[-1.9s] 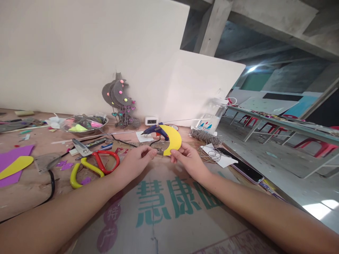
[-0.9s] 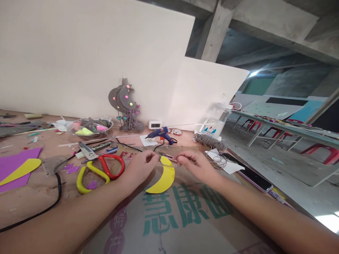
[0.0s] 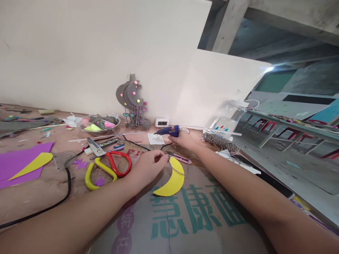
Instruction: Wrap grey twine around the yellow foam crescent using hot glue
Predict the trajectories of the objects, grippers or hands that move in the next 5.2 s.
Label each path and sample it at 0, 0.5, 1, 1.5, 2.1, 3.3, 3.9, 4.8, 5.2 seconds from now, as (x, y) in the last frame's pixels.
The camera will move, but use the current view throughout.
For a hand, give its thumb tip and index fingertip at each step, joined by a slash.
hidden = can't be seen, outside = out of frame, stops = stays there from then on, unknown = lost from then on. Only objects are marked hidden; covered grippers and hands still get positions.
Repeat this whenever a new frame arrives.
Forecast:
blue hot glue gun: (169, 131) (200, 137) (204, 162) (200, 165) (200, 165) (200, 162) (201, 159) (170, 129) (169, 130)
right hand: (169, 137)/(171, 137) (194, 143)/(193, 148) (196, 167)/(197, 169) (193, 170)/(191, 165) (193, 170)/(193, 169) (194, 167)/(193, 167) (195, 162)/(195, 167) (169, 134)/(171, 133) (176, 137)/(177, 135)

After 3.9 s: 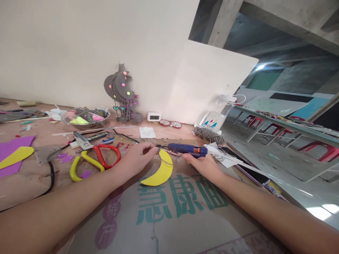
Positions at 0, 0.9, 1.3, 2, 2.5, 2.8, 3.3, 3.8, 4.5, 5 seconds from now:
yellow foam crescent with twine: (164, 171) (163, 171) (163, 171) (163, 169) (165, 175) (165, 177) (166, 182) (167, 170) (170, 164) (170, 169)
blue hot glue gun: (188, 149) (160, 122) stops
left hand: (157, 149)/(154, 157) (157, 148)/(157, 156) (157, 147)/(157, 156) (156, 145)/(153, 155) (159, 152)/(157, 159) (160, 153)/(158, 160) (161, 156)/(158, 164) (158, 148)/(157, 156) (157, 143)/(157, 150) (159, 146)/(159, 151)
right hand: (183, 153)/(183, 158) (159, 127)/(163, 127) (166, 130)/(168, 128) (174, 165)/(174, 159) (173, 146)/(171, 150) (175, 145)/(175, 150) (174, 146)/(174, 151) (181, 138)/(177, 133) (173, 149)/(176, 157) (170, 152)/(174, 161)

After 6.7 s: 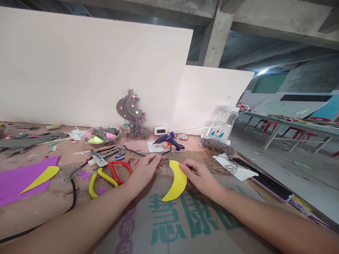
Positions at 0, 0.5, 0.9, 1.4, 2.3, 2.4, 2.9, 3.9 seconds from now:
yellow foam crescent with twine: (179, 181) (179, 186) (180, 194) (182, 199) (180, 169) (182, 159) (180, 160) (181, 151)
left hand: (161, 156)/(164, 161) (166, 162)/(166, 169) (170, 167)/(169, 174) (171, 170)/(170, 178) (163, 157)/(161, 165) (160, 156)/(160, 164) (168, 160)/(166, 171) (167, 162)/(167, 169)
right hand: (180, 165)/(184, 174) (185, 161)/(181, 165) (178, 170)/(172, 158) (178, 168)/(176, 170) (184, 158)/(182, 161) (185, 156)/(183, 156) (190, 167)/(183, 165) (185, 160)/(180, 161)

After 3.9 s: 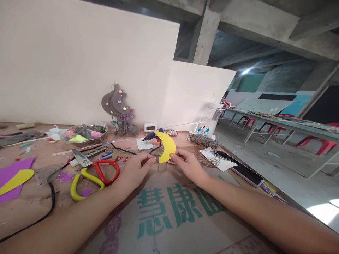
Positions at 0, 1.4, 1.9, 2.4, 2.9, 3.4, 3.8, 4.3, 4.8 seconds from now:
yellow foam crescent with twine: (168, 145) (167, 151) (162, 147) (164, 149) (163, 148) (164, 149) (164, 149) (164, 149) (162, 150)
blue hot glue gun: (153, 135) (158, 130) (188, 139) (180, 163) (179, 164) (179, 163) (180, 163) stops
left hand: (154, 157)/(155, 163) (153, 156)/(152, 163) (150, 154)/(148, 161) (151, 156)/(148, 163) stops
right hand: (172, 154)/(168, 155) (155, 135)/(159, 135) (184, 146)/(183, 152) (176, 169)/(179, 169) (174, 170)/(173, 166) (174, 170)/(172, 164) (175, 168)/(175, 164) stops

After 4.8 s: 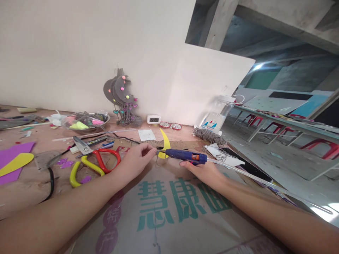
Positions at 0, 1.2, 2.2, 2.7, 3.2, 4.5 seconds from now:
yellow foam crescent with twine: (166, 143) (169, 140) (163, 153) (172, 148) (182, 155) (180, 152)
blue hot glue gun: (186, 155) (158, 127) stops
left hand: (156, 149)/(153, 157) (154, 145)/(152, 153) (157, 148)/(154, 155) (157, 150)/(155, 156) (161, 156)/(158, 162) (160, 155)/(159, 161)
right hand: (180, 161)/(180, 159) (161, 128)/(162, 129) (160, 148)/(155, 150) (174, 135)/(172, 138) (177, 132)/(176, 134) (170, 161)/(163, 151)

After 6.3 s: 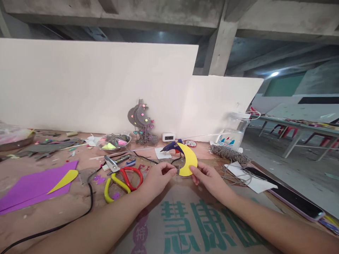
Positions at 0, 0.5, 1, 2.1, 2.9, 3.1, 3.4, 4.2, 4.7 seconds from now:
yellow foam crescent with twine: (191, 159) (191, 159) (191, 160) (182, 194) stops
blue hot glue gun: (173, 145) (173, 145) (173, 145) (173, 145) (173, 145) (173, 145) (173, 145) (175, 146) (185, 142)
right hand: (190, 167)/(192, 175) (189, 168)/(192, 177) (187, 174)/(186, 172) (187, 176)/(181, 165) (191, 179)/(188, 178) (196, 168)/(195, 165) (206, 158)/(203, 159) (177, 153)/(177, 149) (184, 151)/(186, 152)

